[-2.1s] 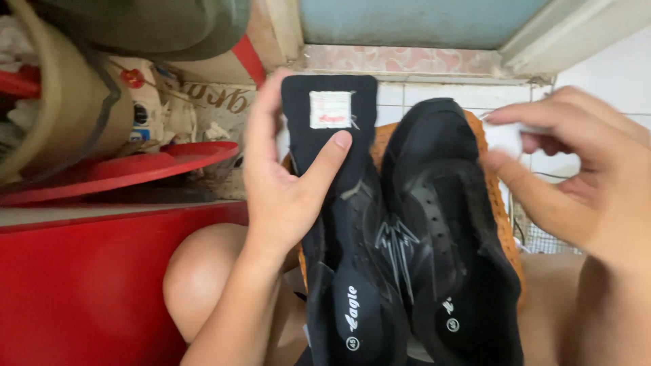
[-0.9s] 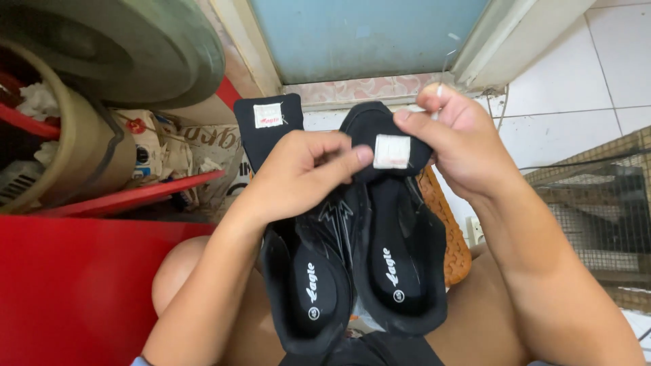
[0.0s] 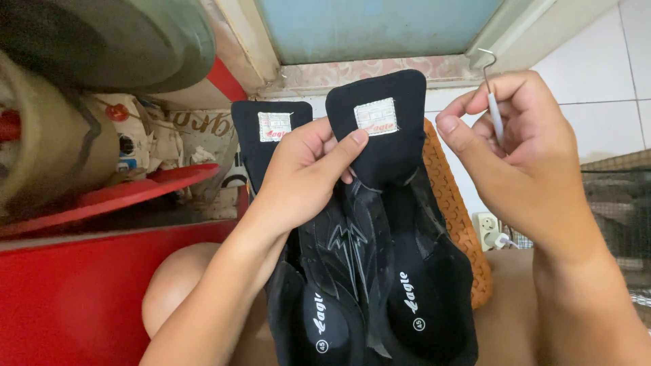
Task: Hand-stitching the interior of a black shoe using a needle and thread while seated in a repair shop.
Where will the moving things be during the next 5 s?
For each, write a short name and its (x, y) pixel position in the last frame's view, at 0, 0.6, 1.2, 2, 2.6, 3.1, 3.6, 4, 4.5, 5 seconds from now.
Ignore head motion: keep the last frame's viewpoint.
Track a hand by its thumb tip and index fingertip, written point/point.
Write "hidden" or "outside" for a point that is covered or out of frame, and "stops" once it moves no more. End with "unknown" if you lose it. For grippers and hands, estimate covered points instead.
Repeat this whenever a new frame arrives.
black Eagle shoe: (405, 229) (409, 231) (380, 208) (368, 199) (363, 198) (360, 199) (377, 213) (371, 208) (361, 199) (361, 201)
white-handled metal hook tool: (492, 104) (464, 124) (585, 251) outside outside outside outside outside outside outside
wooden wire-mesh cage: (620, 224) (620, 224) (620, 224) outside outside (650, 214) (650, 204) (650, 204) (644, 210) outside
left hand: (361, 135)/(362, 151) (359, 146)/(372, 133) (342, 134)/(342, 130) (326, 125)/(324, 150) (322, 123)/(323, 160) (318, 123)/(319, 160) (348, 129)/(350, 114) (342, 128)/(344, 103) (323, 125)/(324, 155) (323, 125)/(323, 159)
right hand: (446, 120)/(475, 115) (433, 136)/(448, 136) outside outside (624, 314)/outside (592, 280)/(647, 272) (604, 294)/(628, 286) outside outside outside

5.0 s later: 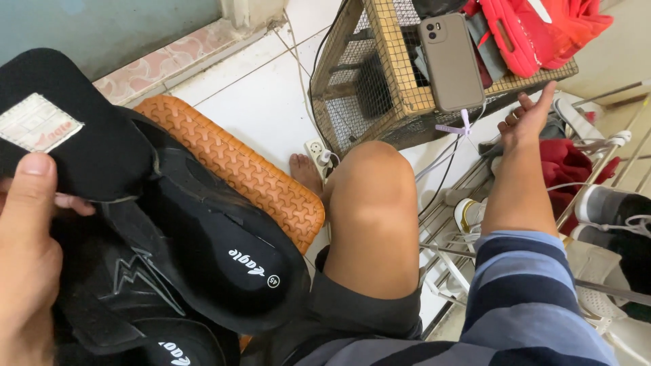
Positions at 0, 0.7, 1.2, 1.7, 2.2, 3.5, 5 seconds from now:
black Eagle shoe: (168, 208) (183, 220) (186, 227) (173, 218) (149, 215) (162, 213) (170, 212)
white-handled metal hook tool: (541, 123) (570, 151) (464, 136) (179, 95) (174, 143) (176, 77) (166, 45)
wooden wire-mesh cage: (397, 81) (309, 93) stops
left hand: (35, 161)/(78, 196) (47, 153)/(51, 141) (41, 154)/(45, 114) (87, 157)/(42, 108) (56, 147)/(67, 161) (44, 147)/(63, 150) (48, 146)/(68, 155)
right hand: (553, 82)/(519, 96) (571, 127)/(567, 134) outside/(434, 35) (146, 111)/(148, 84) (107, 151)/(156, 149) (138, 70)/(156, 92) (139, 27)/(145, 78)

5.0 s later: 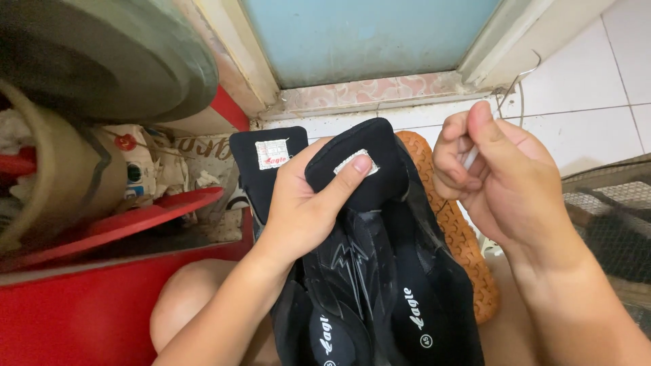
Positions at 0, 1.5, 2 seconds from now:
white-handled metal hook tool: (488, 127) (500, 173) (454, 158)
left hand: (364, 160)/(363, 167) (337, 149)/(346, 130) (355, 160)/(363, 139)
right hand: (477, 107)/(449, 141) (456, 157)/(488, 192) (458, 158)/(454, 153)

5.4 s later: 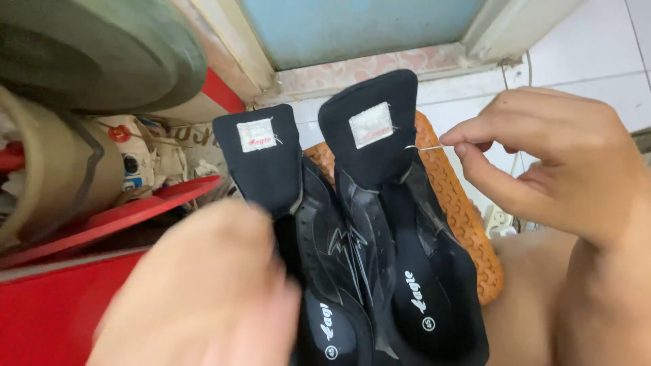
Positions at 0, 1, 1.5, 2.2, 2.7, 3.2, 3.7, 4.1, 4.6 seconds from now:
black Eagle shoe: (305, 239) (305, 239) (305, 239) (305, 239) (305, 239) (305, 239) (303, 250) stops
white-handled metal hook tool: (448, 145) (423, 150) (426, 149) (418, 150) (412, 156) (410, 163) (381, 173) (376, 164) (372, 166)
left hand: (372, 47)/outside (241, 119)/(245, 95) (237, 123)/(244, 93) (153, 139)/(207, 150) (212, 168)/(219, 170) (250, 151)/(231, 160) (288, 152)/(277, 107) (292, 154)/(299, 144) (294, 153)/(299, 145)
right hand: (462, 143)/(444, 149) (441, 148)/(427, 140) (443, 147)/(428, 144) (436, 145)/(420, 142) (430, 149)/(416, 150) (423, 155)/(412, 159) (407, 160)/(383, 165) (402, 152)/(377, 164) (398, 155)/(372, 164)

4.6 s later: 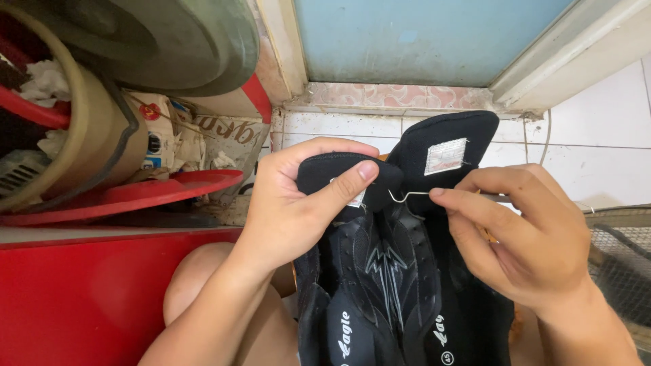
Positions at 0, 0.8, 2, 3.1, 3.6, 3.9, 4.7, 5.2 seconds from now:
white-handled metal hook tool: (435, 193) (441, 179) (430, 183) (446, 182) (447, 202) (457, 190) (465, 181) (465, 180)
left hand: (374, 168)/(377, 160) (370, 164)/(373, 154) (378, 171)/(383, 158) (348, 144)/(342, 106) (383, 182)/(379, 183) (285, 110)/(271, 136) (327, 206)/(305, 216) (347, 201)/(330, 96)
right hand: (462, 187)/(439, 192) (466, 180)/(448, 180) (456, 184)/(437, 184) (465, 180)/(455, 181) (468, 198)/(455, 200) (476, 181)/(469, 185) (482, 174)/(476, 179) (483, 174)/(476, 176)

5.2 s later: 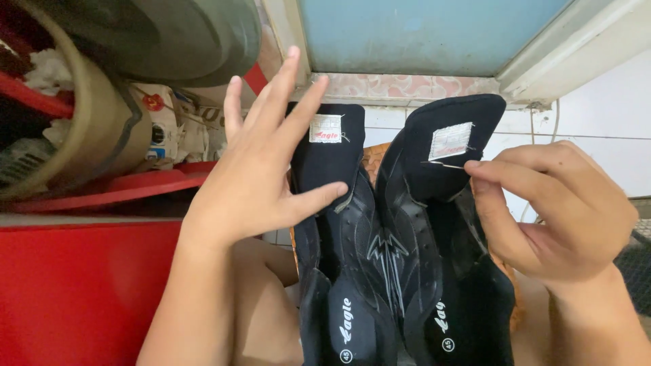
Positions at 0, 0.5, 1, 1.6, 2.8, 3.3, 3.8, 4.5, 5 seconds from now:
white-handled metal hook tool: (466, 168) (486, 151) (479, 152) (477, 151) (465, 172) stops
left hand: (346, 189)/(329, 82) (320, 124)/(330, 123) (320, 179)/(302, 190) (373, 175)/(350, 168) (398, 186)/(410, 162) stops
right hand: (484, 161)/(477, 164) (508, 148)/(497, 153) (495, 150)/(486, 152) (497, 148)/(487, 152) (483, 169)/(474, 171) (481, 163)/(473, 166) (482, 166)/(474, 170) (483, 166)/(473, 167) (483, 170)/(472, 173)

